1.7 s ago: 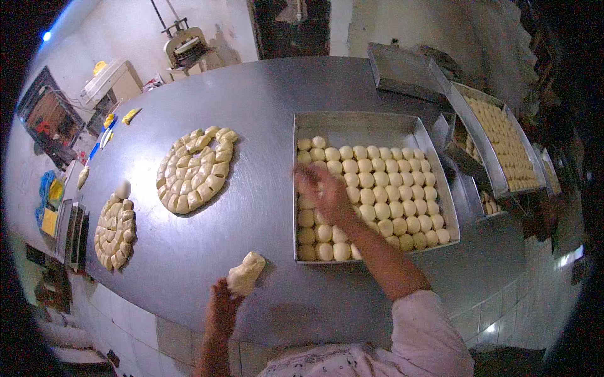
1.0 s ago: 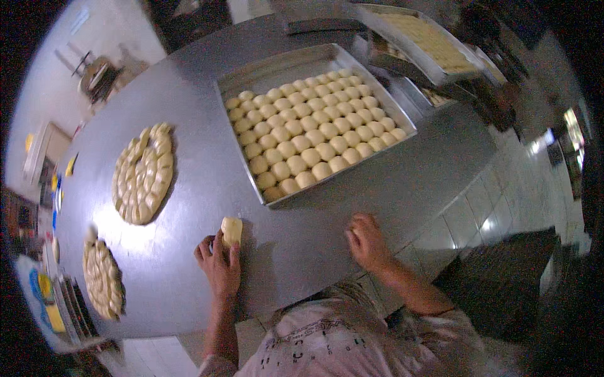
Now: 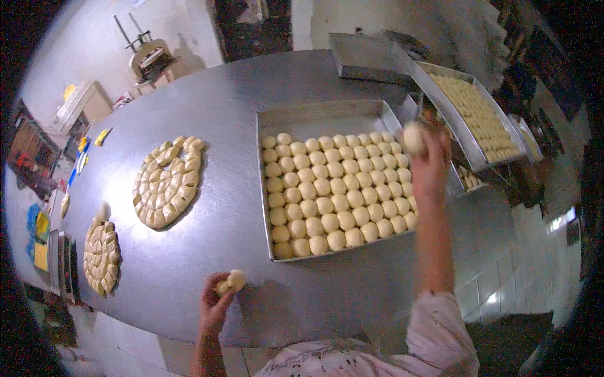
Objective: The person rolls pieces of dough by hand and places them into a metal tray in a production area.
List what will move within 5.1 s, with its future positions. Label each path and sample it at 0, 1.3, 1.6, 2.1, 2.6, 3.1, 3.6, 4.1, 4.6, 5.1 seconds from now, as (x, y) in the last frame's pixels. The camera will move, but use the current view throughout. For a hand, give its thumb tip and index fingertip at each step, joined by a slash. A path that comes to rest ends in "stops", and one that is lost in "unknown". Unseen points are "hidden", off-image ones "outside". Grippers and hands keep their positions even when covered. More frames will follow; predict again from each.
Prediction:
dough piece: (413, 139) (297, 136) stops
dough piece: (237, 279) (407, 265) (413, 268) (419, 171) (310, 133) stops
dough piece: (224, 287) (208, 284) (200, 281) (223, 276) (259, 269) (381, 266) (370, 288) (413, 260) (415, 137) (324, 130)
dough piece: hidden hidden hidden hidden (160, 213) (161, 210) (191, 274) (213, 276) (208, 284) (270, 275)
left hand: (233, 291)/(226, 276) (215, 297)/(210, 279) (203, 280)/(197, 282) (230, 279)/(221, 275) (248, 279)/(257, 269) (182, 213)/(173, 195) (203, 269)/(198, 266) (229, 270)/(221, 271) (221, 278)/(213, 281) (261, 280)/(268, 270)
right hand: (411, 141)/(423, 130) (397, 259)/(410, 252) (397, 263)/(408, 256) (414, 175)/(419, 159) (269, 249)/(254, 230) (369, 262)/(380, 250) (357, 289)/(366, 281) (400, 265)/(408, 255) (421, 142)/(423, 128) (283, 258)/(273, 241)

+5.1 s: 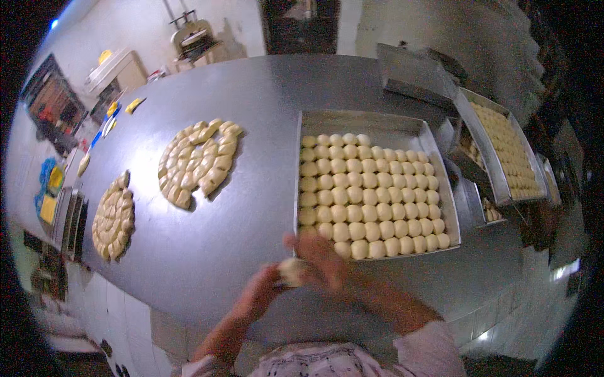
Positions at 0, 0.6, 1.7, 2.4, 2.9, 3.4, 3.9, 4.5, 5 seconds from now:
dough piece: (293, 272) (372, 301) (425, 290) (379, 141) stops
dough piece: (208, 187) (201, 176) (223, 246) (263, 276) (394, 294) (388, 278) (412, 300) (398, 143) (398, 143)
dough piece: (183, 199) (183, 199) (183, 199) (183, 199) (175, 194) (205, 252) (214, 243) (201, 299) (278, 288)
left hand: (280, 276)/(287, 268) (218, 187)/(208, 169) (233, 248)/(229, 245) (247, 281)/(264, 276) (194, 205)/(192, 191) (217, 250)/(212, 247) (224, 248)/(217, 242) (207, 292)/(207, 294) (275, 288)/(299, 284)
right hand: (308, 258)/(301, 240) (370, 300)/(380, 291) (423, 288)/(425, 279) (330, 217)/(320, 203) (387, 288)/(401, 272) (385, 286)/(396, 276) (407, 301)/(414, 287) (399, 118)/(401, 117) (290, 290)/(274, 276)

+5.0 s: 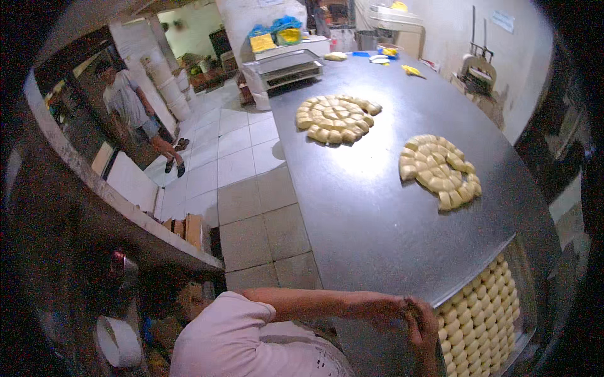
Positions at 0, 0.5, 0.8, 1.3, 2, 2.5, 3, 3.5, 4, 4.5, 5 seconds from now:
dough piece: (412, 309) (411, 277) (413, 302) (413, 343) outside outside (518, 320) stops
dough piece: hidden hidden hidden hidden (407, 170) (370, 199) (373, 251) (389, 340) (387, 363) outside outside
dough piece: hidden hidden hidden hidden (407, 159) (379, 188) (384, 250) (398, 316) (372, 277) (376, 235) (430, 292)
left hand: (401, 305)/(403, 318) (331, 222)/(338, 227) (314, 211)/(320, 213) (335, 196)/(337, 196) (413, 168)/(400, 159) (378, 190)/(376, 185) (382, 251)/(383, 239) (393, 312)/(399, 308) (369, 281)/(369, 274) (379, 248)/(378, 240) (421, 293)/(427, 281)
right hand: (407, 318)/(413, 299) (402, 278)/(410, 269) (406, 268)/(415, 267) (387, 295)/(397, 290) outside outside (537, 325)/(536, 326) (395, 349)/(409, 339) (397, 362)/(406, 368) outside outside

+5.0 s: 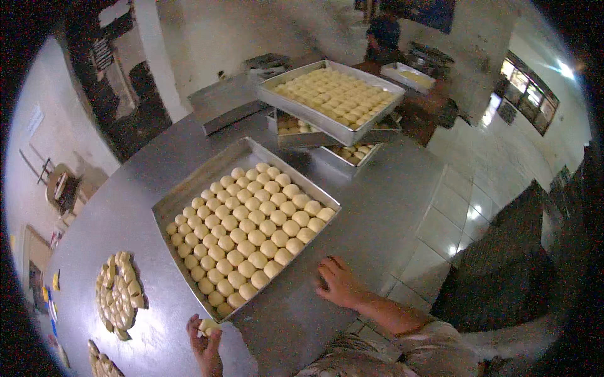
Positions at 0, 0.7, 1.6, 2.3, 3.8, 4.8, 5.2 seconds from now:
dough piece: (327, 281) (251, 162) (246, 168) stops
dough piece: (208, 326) outside (336, 286) (359, 264) (257, 160) stops
dough piece: (123, 334) (123, 334) (123, 328) (153, 367) (269, 316) (337, 263) (333, 257)
dough piece: hidden hidden hidden hidden hidden (168, 338) (192, 332)
left hand: (213, 331)/(202, 326) (214, 375)/outside (134, 333)/(123, 327) (154, 359)/(158, 359) (242, 330)/(257, 320) (163, 330)/(167, 334) (199, 325)/(195, 331)
right hand: (329, 273)/(329, 264) (255, 150)/(251, 141) (317, 284)/(317, 271) (338, 271)/(346, 257) (282, 316)/(269, 309) (331, 264)/(335, 253) (336, 264)/(336, 253)

